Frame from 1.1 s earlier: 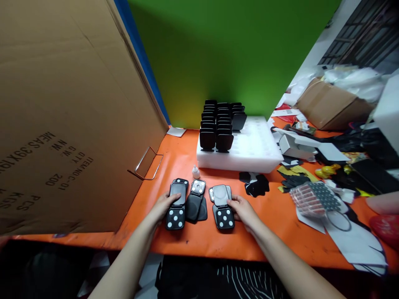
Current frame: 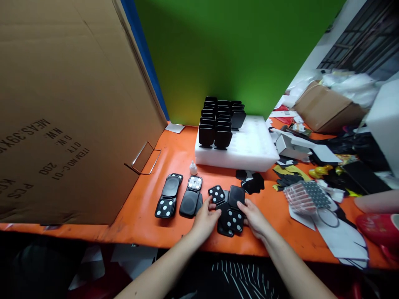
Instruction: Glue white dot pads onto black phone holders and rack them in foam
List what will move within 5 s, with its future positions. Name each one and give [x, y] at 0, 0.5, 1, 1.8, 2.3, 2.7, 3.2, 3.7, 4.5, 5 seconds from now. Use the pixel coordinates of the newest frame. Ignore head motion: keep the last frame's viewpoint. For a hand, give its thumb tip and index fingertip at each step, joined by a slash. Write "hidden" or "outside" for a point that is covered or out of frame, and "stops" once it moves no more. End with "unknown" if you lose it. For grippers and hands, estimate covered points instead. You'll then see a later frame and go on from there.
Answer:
black phone holder: [235, 209] [262, 221] [270, 219] stops
black phone holder: [224, 216] [227, 221] [234, 216] [249, 205] [247, 205] [245, 204] [245, 203] [244, 205] [241, 203] [245, 201]
black phone holder: [221, 203] [222, 213] [215, 213] [219, 208] [219, 210] [222, 208] stops
left hand: [220, 211]/[213, 197] [222, 212]/[213, 201] [215, 212]/[209, 198] [218, 209]/[218, 194] [221, 210]/[218, 194] [225, 209]/[229, 205] [230, 218]/[233, 216] [236, 210]/[237, 206] [239, 218]/[244, 212] [234, 213]/[237, 208]
right hand: [237, 202]/[237, 204] [261, 213]/[265, 206] [239, 209]/[242, 214] [255, 201]/[256, 206] [254, 200]/[253, 205] [252, 200]/[252, 205] [253, 205]/[252, 208] [252, 203]/[248, 204] [248, 195]/[244, 195] [253, 194]/[247, 194]

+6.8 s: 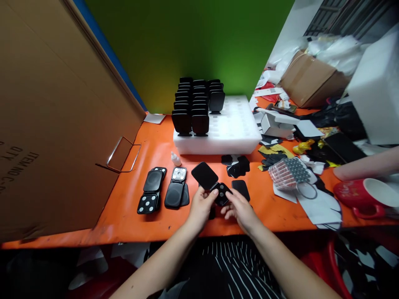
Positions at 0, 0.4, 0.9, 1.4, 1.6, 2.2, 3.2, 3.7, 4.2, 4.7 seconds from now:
black phone holder: [213, 184] [214, 185] [215, 181] [211, 180] [211, 181] [224, 196] stops
black phone holder: [176, 187] [176, 187] [176, 187] [176, 187] [176, 187] [176, 187] [179, 182] [172, 182] [202, 220] [215, 221]
left hand: [218, 191]/[216, 186] [220, 193]/[218, 190] [221, 187]/[217, 187] [217, 186]/[215, 189] [217, 185]/[215, 186] [224, 226]/[227, 207] [185, 187]/[175, 172] [179, 181]/[174, 172] [206, 229]/[203, 215] [220, 234]/[220, 215]
right hand: [226, 191]/[222, 190] [224, 194]/[225, 196] [221, 194]/[222, 192] [219, 195]/[217, 197] [222, 193]/[219, 198] [227, 207]/[227, 196] [272, 258]/[273, 269] [277, 261]/[274, 253] unknown

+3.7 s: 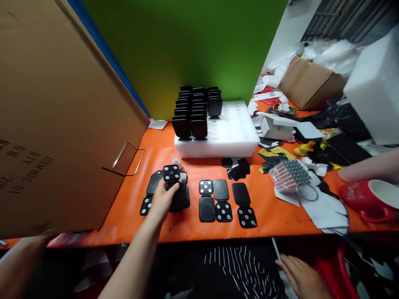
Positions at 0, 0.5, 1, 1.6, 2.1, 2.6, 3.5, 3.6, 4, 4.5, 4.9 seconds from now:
black phone holder: [173, 184] [202, 222] [215, 223] [219, 223] [232, 228] [262, 205] stops
black phone holder: [181, 190] [181, 190] [181, 190] [181, 190] [181, 190] [181, 190] [181, 190] [181, 190] [181, 190] [185, 197] [177, 205]
black phone holder: hidden [184, 193] [184, 193] [184, 193] [184, 193] [184, 193] [184, 193] [184, 193] [184, 193] [187, 199] [193, 205]
left hand: [180, 183]/[175, 175] [205, 231]/[203, 217] [219, 236]/[220, 217] [222, 237]/[225, 216] [234, 243]/[236, 218] [245, 240]/[254, 221] [241, 241]/[244, 213] [234, 234]/[237, 209] [218, 223]/[214, 199] [186, 202]/[182, 185] [183, 201]/[172, 186]

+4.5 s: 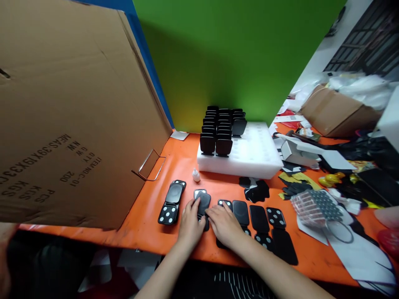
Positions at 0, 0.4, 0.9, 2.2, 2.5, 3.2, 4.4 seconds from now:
black phone holder: [202, 211] [194, 217] stops
black phone holder: [203, 213] [209, 221] stops
small white glue bottle: [196, 175] [196, 175] [196, 175] [204, 215] [204, 215] [205, 216] [225, 202]
left hand: [202, 216]/[200, 198] [199, 215]/[190, 197] [199, 217]/[199, 203] [188, 241]/[189, 238] [188, 241]/[189, 238] [189, 241]/[189, 238] [205, 260]/[211, 253]
right hand: [211, 218]/[204, 211] [215, 225]/[207, 214] [214, 219]/[207, 208] [196, 213]/[198, 215] [196, 214]/[197, 214] [195, 216]/[196, 215] [219, 197]/[218, 201]

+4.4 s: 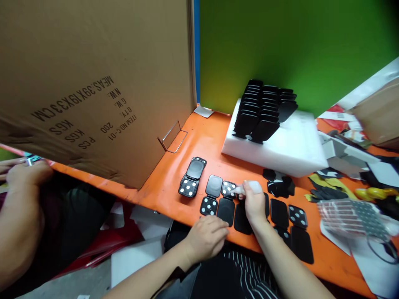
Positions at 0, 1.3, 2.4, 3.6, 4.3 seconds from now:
small white glue bottle: [249, 189] [265, 189] [290, 217] [319, 235] [316, 247]
left hand: [223, 236]/[229, 232] [244, 242]/[251, 237] [254, 244]/[262, 241] [273, 268]/[286, 262] [275, 268]/[286, 259]
right hand: [246, 183]/[241, 186] [263, 182]/[258, 185] [286, 207]/[279, 209] [320, 226]/[306, 227] [311, 239]/[303, 239]

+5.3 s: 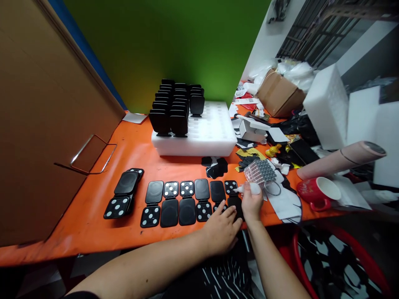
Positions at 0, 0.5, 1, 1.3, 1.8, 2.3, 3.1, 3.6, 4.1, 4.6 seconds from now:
small white glue bottle: [251, 189] [250, 185] [205, 168] [181, 159] stops
black square pad: hidden hidden hidden hidden hidden [186, 184] [226, 193] [221, 215] stops
grey-black square pad: hidden hidden hidden hidden hidden [185, 185] [187, 207] [212, 187] [224, 184] [223, 184]
left hand: [241, 240]/[242, 220] [241, 235]/[242, 217] [172, 227]/[181, 216] [147, 236]/[155, 222] [151, 228]/[159, 216] [178, 193]/[181, 188] [184, 208]/[183, 217] [208, 189]/[208, 191] [221, 186]/[221, 185] [220, 186]/[221, 184]

